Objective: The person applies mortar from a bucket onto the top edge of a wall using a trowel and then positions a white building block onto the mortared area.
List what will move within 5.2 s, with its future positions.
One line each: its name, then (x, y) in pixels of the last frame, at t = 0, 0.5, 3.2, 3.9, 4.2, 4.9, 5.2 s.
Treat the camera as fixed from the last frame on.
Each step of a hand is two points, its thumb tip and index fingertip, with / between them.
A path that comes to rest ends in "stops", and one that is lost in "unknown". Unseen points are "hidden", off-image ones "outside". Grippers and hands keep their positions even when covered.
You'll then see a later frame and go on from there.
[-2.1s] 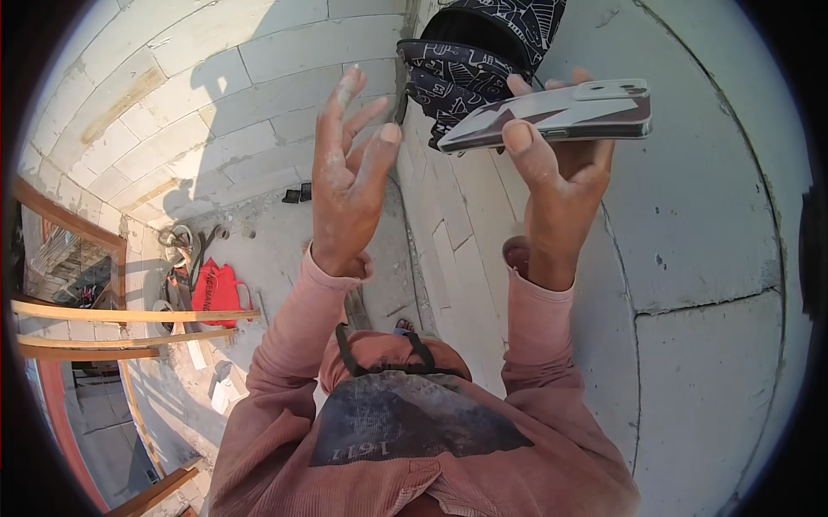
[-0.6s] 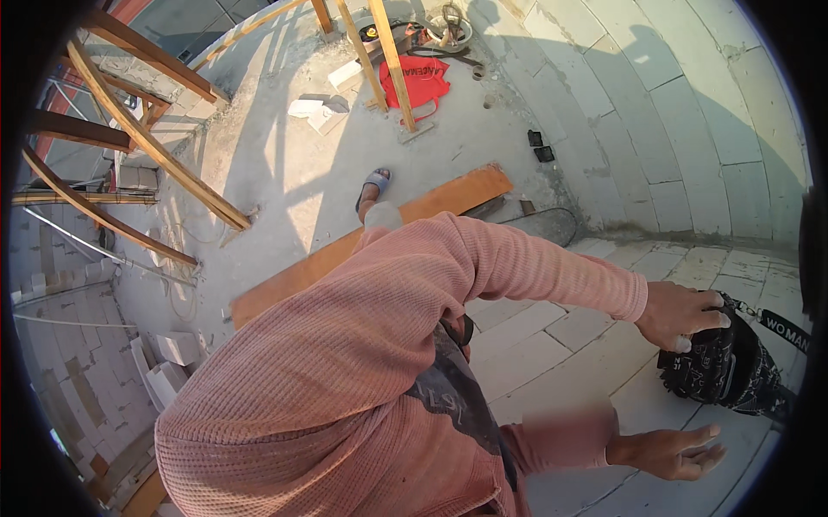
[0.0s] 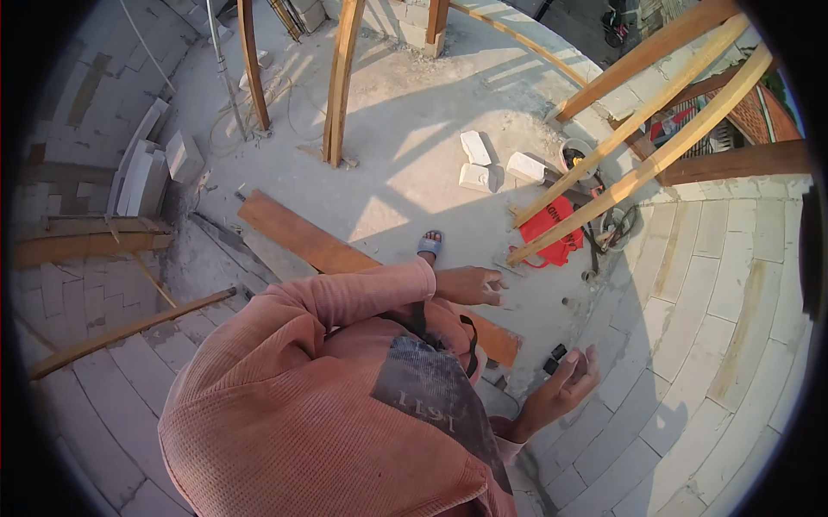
left hand: (503, 299)/(500, 287) (318, 145)/(368, 144) unknown
right hand: (576, 353)/(592, 347) (323, 167)/(318, 173) (175, 27)/(183, 26) outside outside outside outside

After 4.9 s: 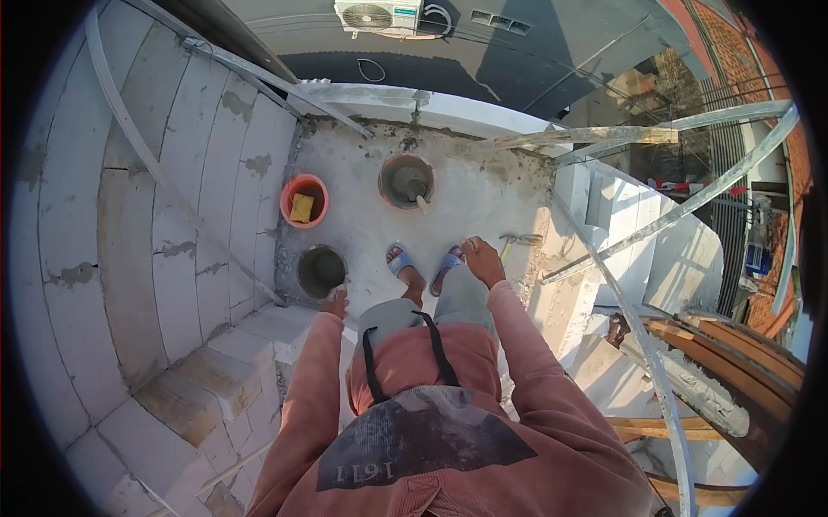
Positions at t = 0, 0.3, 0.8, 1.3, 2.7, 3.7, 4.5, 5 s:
steel trowel with pale handle: (417, 194) (417, 194) (419, 189) (423, 169) (411, 182) (439, 115) (451, 131) (441, 138)
left hand: (339, 280)/(342, 280) (388, 264)/(368, 256) (412, 280)/(399, 283) stops
right hand: (462, 238)/(467, 241) (444, 208)/(455, 212) (416, 206)/(430, 207) (436, 179)/(439, 180) (437, 195)/(434, 198) (456, 135)/(457, 120) (464, 157)/(469, 152) (447, 157)/(447, 148)

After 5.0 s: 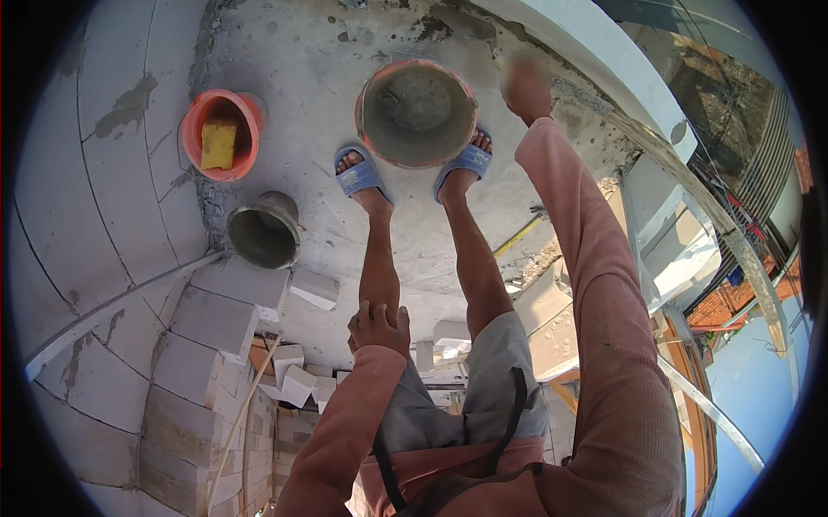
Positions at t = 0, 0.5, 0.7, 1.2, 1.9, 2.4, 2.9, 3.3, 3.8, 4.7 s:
steel trowel with pale handle: (512, 45) (496, 26) (503, 23) (528, 26) (566, 40) (515, 39) (523, 41) (463, 11) (471, 0) (501, 43)
right hand: (508, 80)/(514, 62) (508, 66)/(521, 50) (521, 69)/(534, 52) (543, 69)/(555, 50) (585, 95)/(585, 85) (521, 74)/(505, 90) (524, 70)/(514, 88) (453, 35)/(432, 56) (469, 22)/(450, 46) (516, 79)/(536, 73)

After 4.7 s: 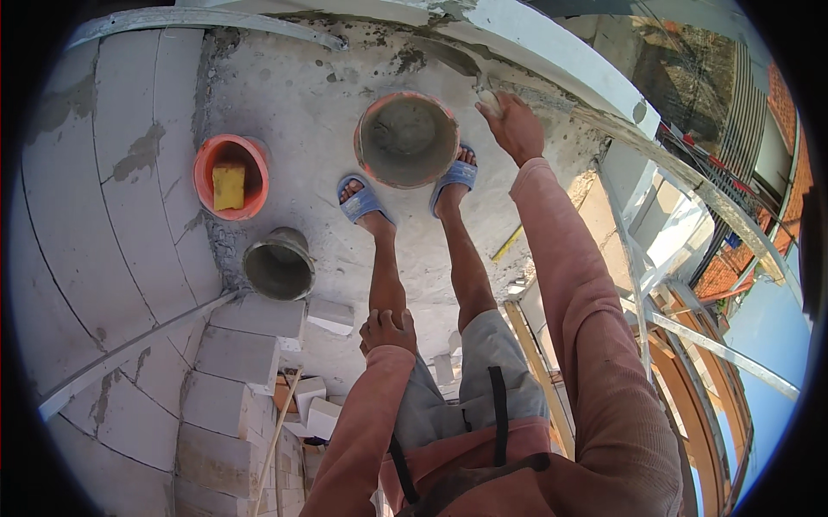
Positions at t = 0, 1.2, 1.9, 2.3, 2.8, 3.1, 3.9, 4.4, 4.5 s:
steel trowel with pale handle: (463, 70) (468, 230) (470, 284) (511, 261) (526, 154) (529, 149) (491, 177) (510, 164) (499, 168)
orange mortar bucket: (406, 140) (406, 140) (432, 136) (487, 173) (518, 168) (525, 174) (511, 178) stops
left hand: (406, 312)/(388, 310) (359, 242)/(340, 232) (388, 137)/(383, 139) (443, 170)/(435, 152) (496, 135)/(486, 121) (516, 135)/(506, 124) (519, 135)/(508, 126) (525, 142)/(516, 130) (527, 142)/(518, 131)
right hand: (481, 99)/(496, 90) (468, 269)/(459, 277) (470, 318)/(451, 318) (504, 302)/(501, 295) (535, 189)/(542, 174) (531, 181)/(539, 166) (496, 206)/(504, 188) (504, 202)/(510, 183) (501, 199)/(510, 181)

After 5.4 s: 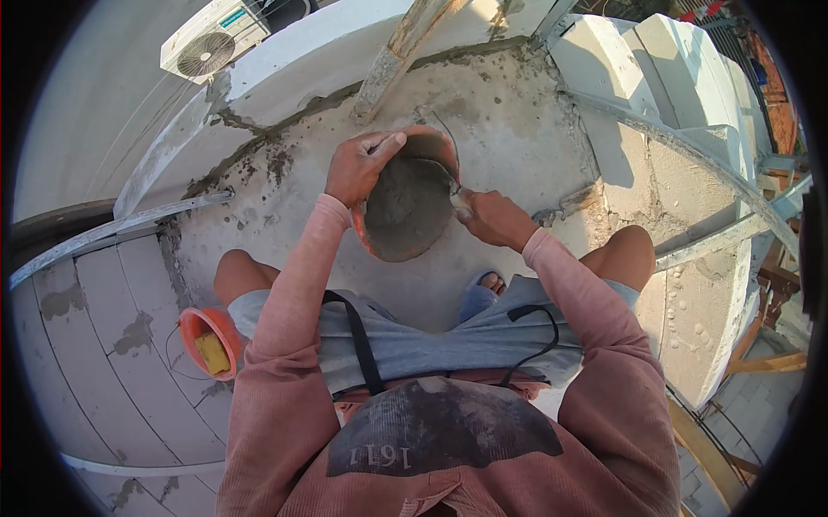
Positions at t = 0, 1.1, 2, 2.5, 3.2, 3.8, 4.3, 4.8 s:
steel trowel with pale handle: (446, 181) (421, 201) (369, 179) (375, 146) (382, 166) (402, 217) (406, 177) (415, 161)
orange mortar bucket: (405, 194) (393, 198) (379, 194) (371, 192) (381, 194) (385, 197) stops
left hand: (401, 133)/(395, 136) (379, 136)/(380, 142) (357, 131)/(364, 142) (335, 134)/(346, 143) (353, 135)/(360, 144) (363, 138)/(367, 148) (376, 136)/(375, 146) (373, 133)/(374, 146)
right hand: (460, 209)/(466, 196) (452, 233)/(447, 214) (428, 219)/(411, 198) (413, 183)/(409, 166) (433, 204)/(419, 183) (442, 238)/(432, 219) (447, 218)/(438, 196) (446, 212)/(438, 192)

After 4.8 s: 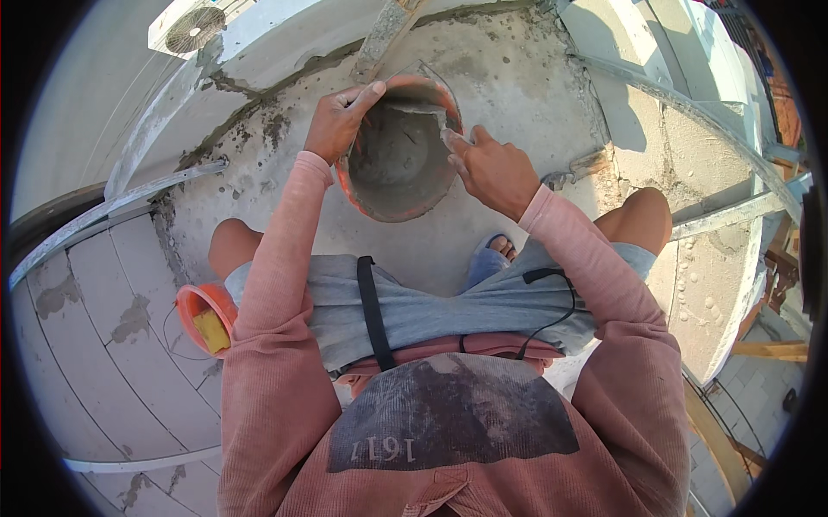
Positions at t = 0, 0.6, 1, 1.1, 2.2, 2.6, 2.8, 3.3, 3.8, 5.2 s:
steel trowel with pale handle: (427, 114) (447, 144) (462, 177) (438, 201) (410, 182) (431, 173) (434, 159) (445, 148) (523, 76) outside
left hand: (383, 83)/(382, 99) (410, 86)/(403, 102) (392, 92)/(387, 108) (392, 91)/(385, 107) (382, 94)/(380, 106) (350, 91)/(353, 104) (352, 80)/(352, 106) (340, 88)/(337, 114) (336, 87)/(340, 109) (352, 84)/(352, 107)
right hand: (460, 168)/(451, 147) (470, 178)/(476, 162) (483, 193)/(498, 193) (464, 209)/(476, 211) (443, 206)/(450, 203) (476, 219)/(471, 214) (479, 206)/(473, 200) (491, 196)/(483, 198) (546, 132)/(526, 134) (519, 34)/(535, 14)

